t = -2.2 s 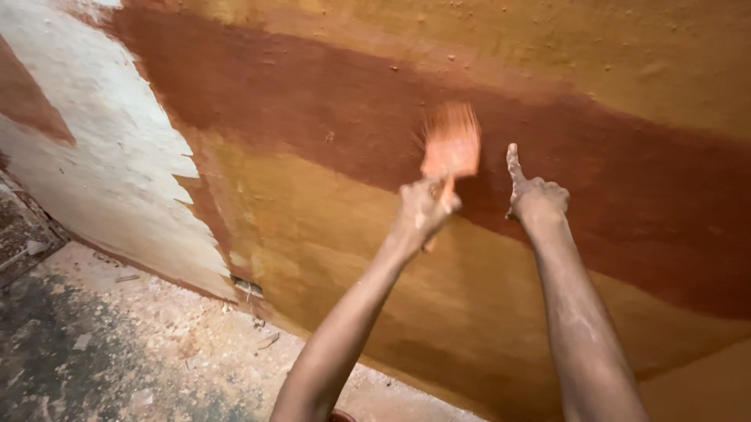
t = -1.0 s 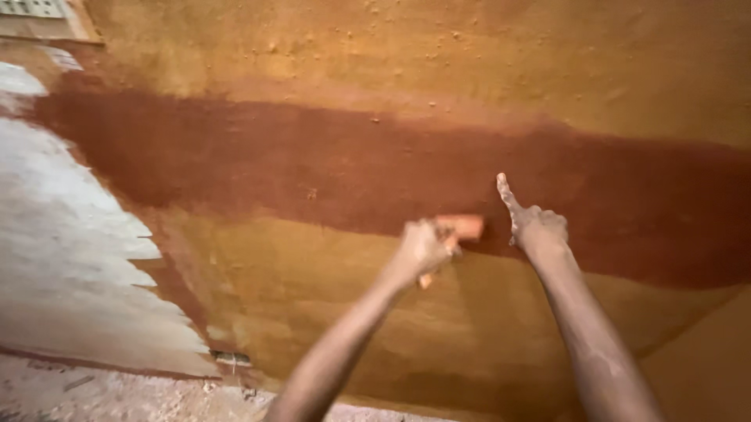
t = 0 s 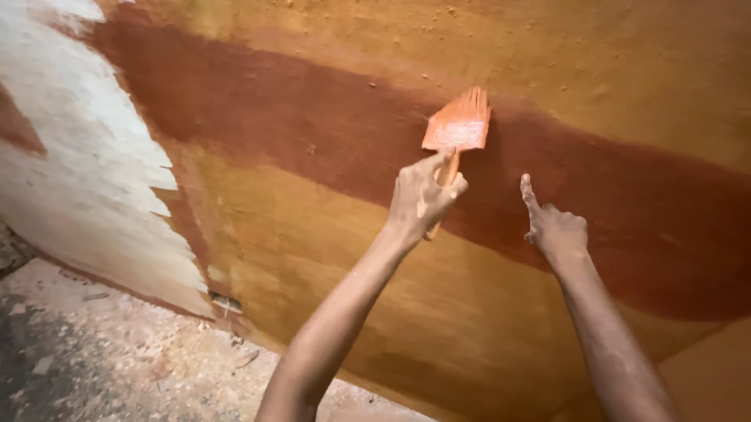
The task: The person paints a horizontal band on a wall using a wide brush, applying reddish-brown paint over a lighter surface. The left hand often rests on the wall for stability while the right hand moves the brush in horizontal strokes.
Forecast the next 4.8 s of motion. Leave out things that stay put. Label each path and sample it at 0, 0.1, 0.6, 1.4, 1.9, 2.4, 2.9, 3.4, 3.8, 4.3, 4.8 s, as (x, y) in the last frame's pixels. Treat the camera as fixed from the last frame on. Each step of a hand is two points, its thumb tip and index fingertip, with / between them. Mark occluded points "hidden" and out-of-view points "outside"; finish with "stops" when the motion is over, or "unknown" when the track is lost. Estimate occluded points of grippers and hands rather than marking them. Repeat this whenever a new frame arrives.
wide orange paintbrush: (454, 145) (459, 163) (459, 187) (490, 229) (517, 218) (506, 233) (648, 193) (524, 236) (498, 190) (508, 205) (552, 273)
left hand: (456, 181)/(448, 154) (464, 196)/(457, 174) (462, 206)/(453, 192) (491, 247)/(473, 219) (526, 242)/(498, 210) (482, 195)/(475, 186) (480, 197)/(469, 147) (463, 231)/(469, 163) stops
right hand: (525, 240)/(526, 178) (527, 239)/(525, 179) (524, 240)/(524, 177) (461, 314)/(498, 257) (490, 259)/(513, 214) (498, 255)/(512, 228) (658, 210)/(645, 187) (507, 217)/(515, 207) (468, 177)/(474, 168) (459, 169)/(468, 160) (517, 209)/(532, 200)

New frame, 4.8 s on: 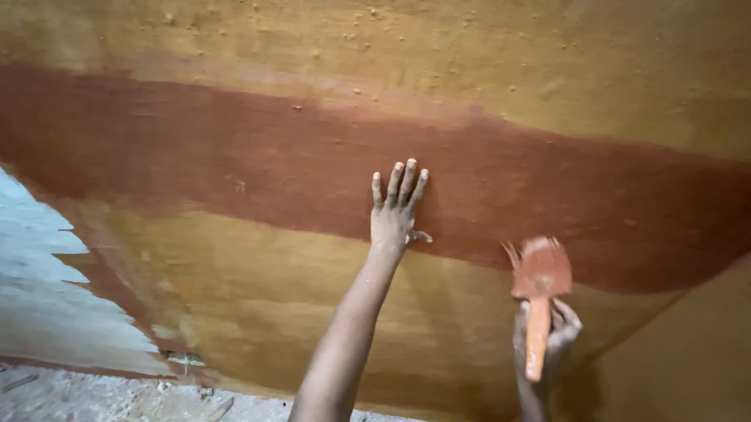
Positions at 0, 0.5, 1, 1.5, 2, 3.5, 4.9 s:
wide orange paintbrush: (541, 291) (456, 213) (526, 266) (527, 242) (522, 284) (528, 264) (582, 237)
left hand: (425, 243)/(423, 170) (425, 239)/(424, 168) (426, 240)/(423, 167) (426, 238)/(420, 166) (477, 223)/(457, 165) (498, 188)/(504, 155) (500, 194)/(506, 162)
right hand: (491, 225)/(505, 214) (459, 213)/(475, 198) (507, 244)/(528, 234) (506, 262)/(531, 251) (519, 305)/(545, 286) (530, 295)/(529, 283) (573, 270)/(580, 250)

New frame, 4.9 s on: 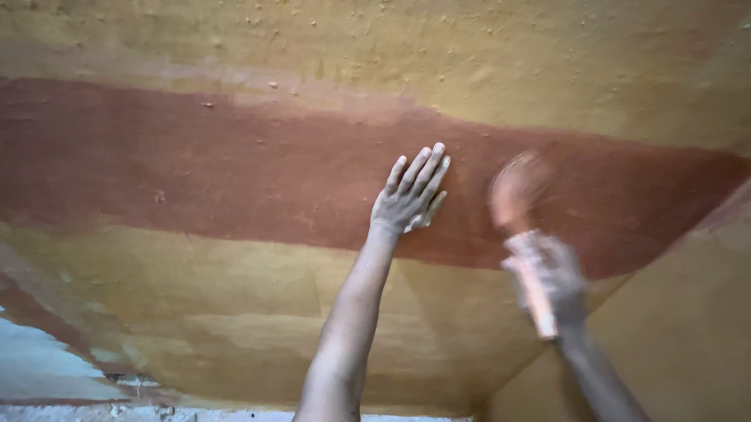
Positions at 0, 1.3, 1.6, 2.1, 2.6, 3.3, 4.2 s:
wide orange paintbrush: (520, 232) (587, 198) (471, 264) (600, 194) (476, 227) (469, 206) (574, 208)
left hand: (443, 191)/(445, 158) (445, 189)/(446, 157) (445, 190)/(447, 157) (444, 206)/(450, 157) (379, 180)/(384, 141) (381, 222)/(375, 146) (378, 220)/(369, 143)
right hand: (513, 267)/(518, 246) (563, 221)/(571, 213) (474, 290)/(471, 274) (576, 224)/(596, 209) (481, 247)/(479, 236) (466, 239)/(472, 230) (559, 217)/(579, 215)

